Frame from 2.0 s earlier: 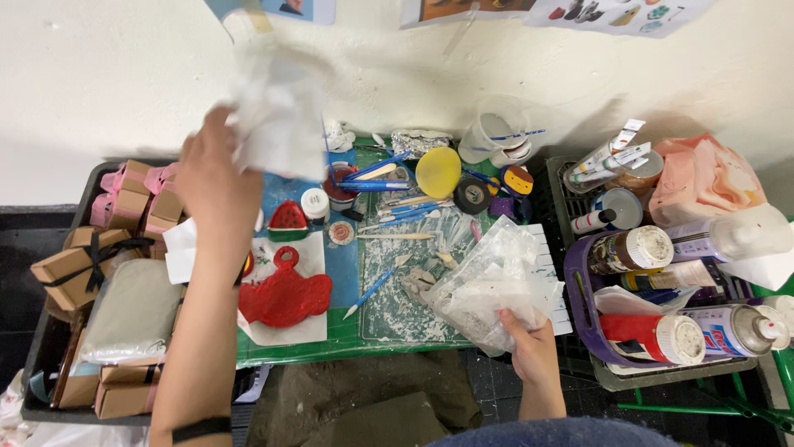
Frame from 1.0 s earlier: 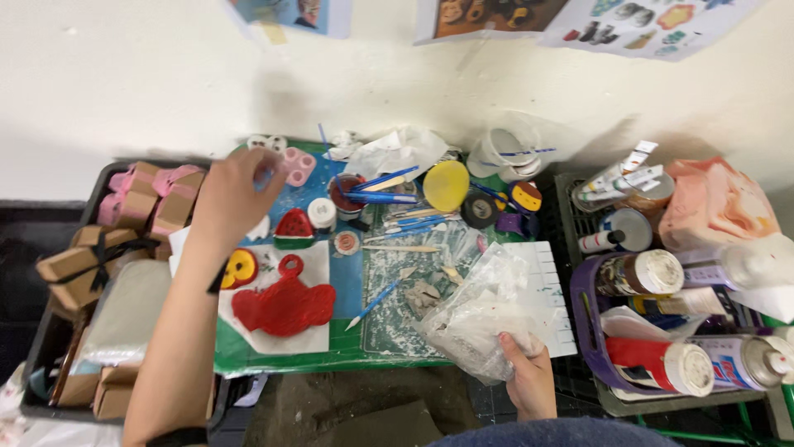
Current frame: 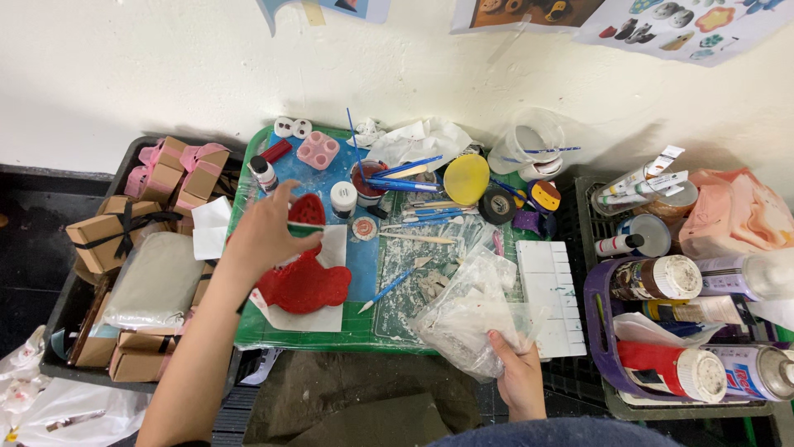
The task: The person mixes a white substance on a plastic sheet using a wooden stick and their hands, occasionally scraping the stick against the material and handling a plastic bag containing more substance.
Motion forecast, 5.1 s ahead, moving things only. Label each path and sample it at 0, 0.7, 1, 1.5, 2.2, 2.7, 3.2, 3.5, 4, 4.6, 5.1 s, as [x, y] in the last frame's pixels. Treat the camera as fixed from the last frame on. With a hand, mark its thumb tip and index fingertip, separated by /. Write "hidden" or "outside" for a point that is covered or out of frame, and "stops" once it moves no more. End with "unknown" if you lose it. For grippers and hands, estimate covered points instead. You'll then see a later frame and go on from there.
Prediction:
clay watermelon slice: [306, 215] [345, 242] stops
small bottle with black cap: [264, 174] [264, 174] [264, 174] [264, 174] [271, 166] [337, 161] stops
small white clay piece: [279, 204] [279, 204] [279, 204] [279, 204] [279, 204] [279, 204] [279, 204] [279, 204] [282, 203] [285, 202] [294, 171]
left hand: [320, 239]/[292, 182] [358, 264]/[326, 217] [305, 237]/[275, 211] [252, 220]/[237, 208] [285, 182]/[273, 165] [330, 182]/[323, 165] [361, 214]/[349, 195] [365, 206]/[346, 195] [329, 201]/[317, 189] [295, 213]/[276, 190] [299, 187]/[285, 158]

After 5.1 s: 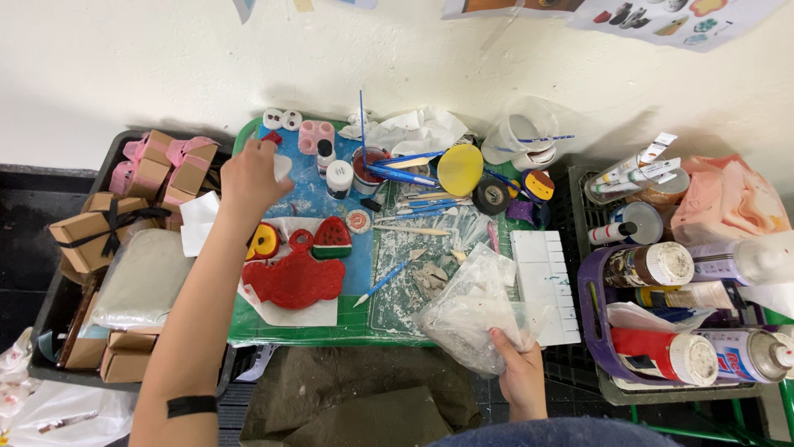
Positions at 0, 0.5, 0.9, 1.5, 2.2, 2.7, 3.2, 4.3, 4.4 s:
clear plastic bag of clay: [478, 312] [488, 315] [470, 307] [473, 311] [473, 311] [474, 313] [477, 314] [466, 278] [427, 269]
clay watermelon slice: [331, 237] [331, 237] [331, 237] [331, 237] [331, 237] [331, 237] [326, 232] [317, 207] [317, 207]
small white clay piece: [280, 166] [288, 118] stops
white paper napkin: [292, 273] [292, 273] [292, 273] [292, 273] [292, 273] [289, 274] [286, 265] [270, 229] [270, 229]
large red clay piece: [294, 277] [294, 277] [294, 277] [294, 277] [294, 277] [294, 277] [294, 270] [278, 238] [278, 238]
yellow and red clay apple half: [261, 242] [261, 242] [261, 242] [261, 242] [261, 242] [261, 242] [252, 237] [242, 201] [242, 201]
left hand: [286, 183]/[271, 153] [289, 139]/[277, 107] [293, 223]/[289, 215] [290, 214]/[293, 208] [200, 175]/[209, 164] [278, 219]/[273, 217] [270, 212]/[265, 209] [354, 309]/[348, 291] [355, 315]/[351, 289]
right hand: [497, 333]/[494, 317] [506, 335]/[502, 320] [489, 326]/[485, 310] [493, 330]/[491, 313] [493, 329]/[493, 311] [494, 331]/[492, 315] [496, 333]/[491, 317] [481, 298]/[485, 273] [447, 284]/[439, 266]

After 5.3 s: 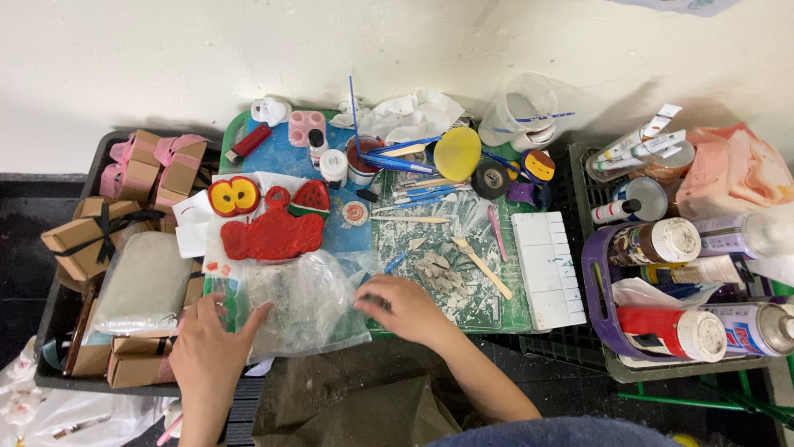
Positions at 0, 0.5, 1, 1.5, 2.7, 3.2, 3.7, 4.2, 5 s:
blue sculpting tool: [395, 263] [395, 263] [395, 263] [478, 242] [508, 227] [515, 235] [518, 243] [490, 219] [508, 234]
cream wooden sculpting stick: [483, 267] [483, 267] [497, 252] [500, 258] [473, 269] [480, 267] [478, 274] [477, 275] [482, 266]
left hand: [269, 312]/[227, 303] [409, 285]/[404, 263] [397, 262]/[389, 261] [403, 288]/[393, 286] [404, 291]/[409, 272] [411, 303]/[420, 284] [415, 311]/[421, 290] [393, 285]/[398, 266] [413, 302]/[420, 284]
right hand: [356, 308]/[355, 302] [496, 280]/[500, 269] [490, 274]/[496, 264] [494, 287]/[501, 281] [466, 298]/[463, 290] [475, 298]/[468, 290] [472, 302]/[461, 300] [468, 307]/[458, 305] [479, 291]/[470, 300]

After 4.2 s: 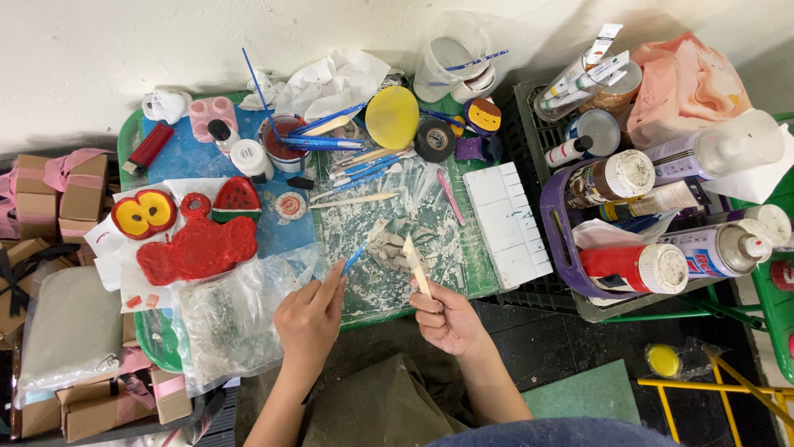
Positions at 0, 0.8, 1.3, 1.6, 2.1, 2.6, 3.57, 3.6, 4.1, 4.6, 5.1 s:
blue sculpting tool: [354, 258] [383, 271] [392, 287] [387, 273] [377, 280] [356, 260] [377, 277] [381, 279] [372, 268] [386, 267] [381, 270]
cream wooden sculpting stick: [417, 266] [421, 254] [418, 254] [416, 255] [421, 250] [407, 256] [420, 250] [421, 251] [422, 250] [403, 264] [419, 256]
left hand: [342, 281]/[342, 261] [367, 294]/[369, 276] [373, 308]/[377, 291] [366, 295]/[370, 278] [355, 297]/[354, 280] [340, 282]/[339, 266] [356, 296]/[358, 279] [358, 298]/[360, 280] [350, 289]/[351, 270] [347, 298]/[371, 277] [351, 303]/[362, 283]
right hand: [428, 285]/[417, 285] [436, 267]/[429, 278] [433, 266]/[424, 276] [432, 268]/[431, 281] [430, 271]/[429, 269] [420, 278]/[421, 277] [437, 271]/[439, 267] [437, 272]/[440, 267] [437, 275]/[439, 270] [422, 288]/[422, 277] [432, 277]/[435, 270]

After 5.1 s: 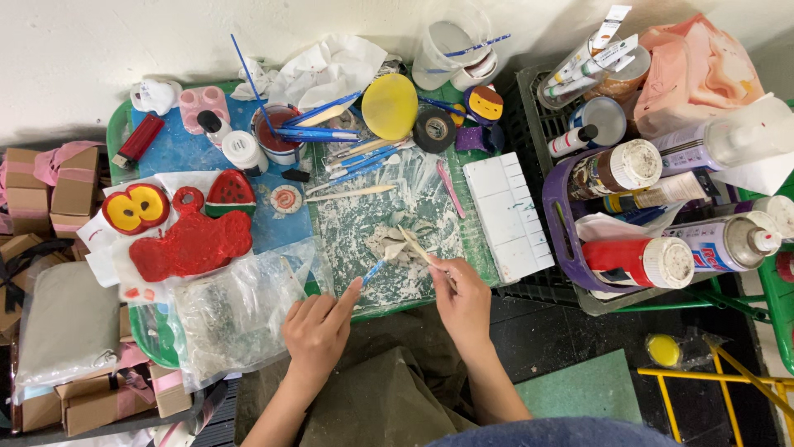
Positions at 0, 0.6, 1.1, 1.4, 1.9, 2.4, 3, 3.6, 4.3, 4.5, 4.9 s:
blue sculpting tool: [375, 269] [371, 271] [363, 271] [365, 271] [375, 264] [373, 269] [368, 258] [365, 256] [367, 258] [367, 261] [371, 263]
cream wooden sculpting stick: [418, 248] [416, 249] [407, 264] [408, 268] [412, 256] [418, 251] [409, 268] [412, 257] [408, 257] [406, 258] [415, 253]
left hand: [348, 297]/[359, 277] [338, 298]/[355, 280] [346, 292]/[346, 275] [354, 291]/[350, 276] [363, 293]/[364, 270] [362, 297]/[363, 276] [346, 294]/[357, 262] [343, 294]/[353, 262] [345, 295]/[354, 263] [343, 296]/[357, 265] [346, 299]/[359, 270]
right hand: [432, 270]/[434, 263] [430, 271]/[429, 267] [425, 284]/[427, 274] [425, 286]/[426, 275] [432, 273]/[431, 266] [435, 265]/[435, 260] [429, 281]/[428, 275] [432, 273]/[434, 268] [430, 273]/[431, 267] [428, 275]/[428, 270] [432, 269]/[432, 263]

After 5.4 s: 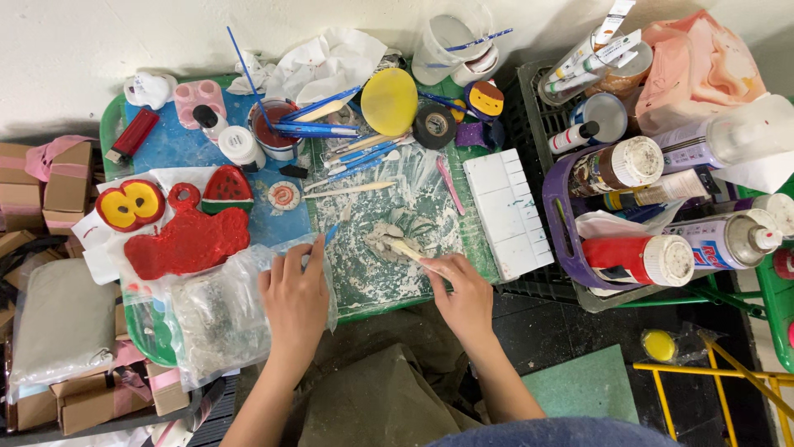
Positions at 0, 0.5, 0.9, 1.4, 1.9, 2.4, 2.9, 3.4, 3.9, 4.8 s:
cream wooden sculpting stick: [407, 250] [436, 258] [442, 269] [388, 256] [401, 246] [401, 257] [404, 233] [405, 242] [411, 246] [438, 259]
left hand: [313, 268]/[318, 238] [303, 262]/[310, 232] stops
right hand: [429, 270]/[426, 264] [453, 276]/[456, 275] [464, 281]/[463, 275] [421, 288]/[410, 275] [423, 264]/[421, 259] [434, 290]/[421, 271] [427, 251]/[428, 244] [439, 273]/[422, 256] [447, 277]/[428, 259] [461, 273]/[463, 271]

